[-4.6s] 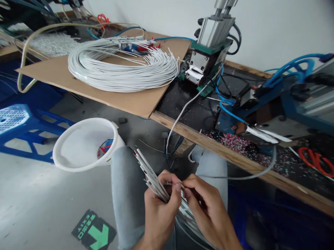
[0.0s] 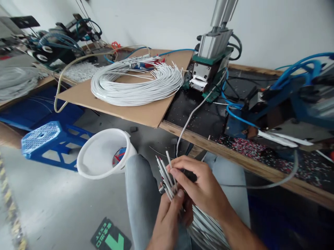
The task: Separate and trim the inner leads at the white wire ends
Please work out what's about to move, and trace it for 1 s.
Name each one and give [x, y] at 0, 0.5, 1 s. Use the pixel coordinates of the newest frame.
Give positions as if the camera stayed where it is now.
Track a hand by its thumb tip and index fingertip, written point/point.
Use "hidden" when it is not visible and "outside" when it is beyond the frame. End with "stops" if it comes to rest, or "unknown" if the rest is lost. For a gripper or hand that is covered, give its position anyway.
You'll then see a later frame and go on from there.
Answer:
left hand: [182, 191]/[189, 196] [184, 183]/[186, 189] [190, 185]/[189, 195]
right hand: [170, 171]/[167, 177] [196, 195]/[200, 211] [199, 198]/[193, 205]

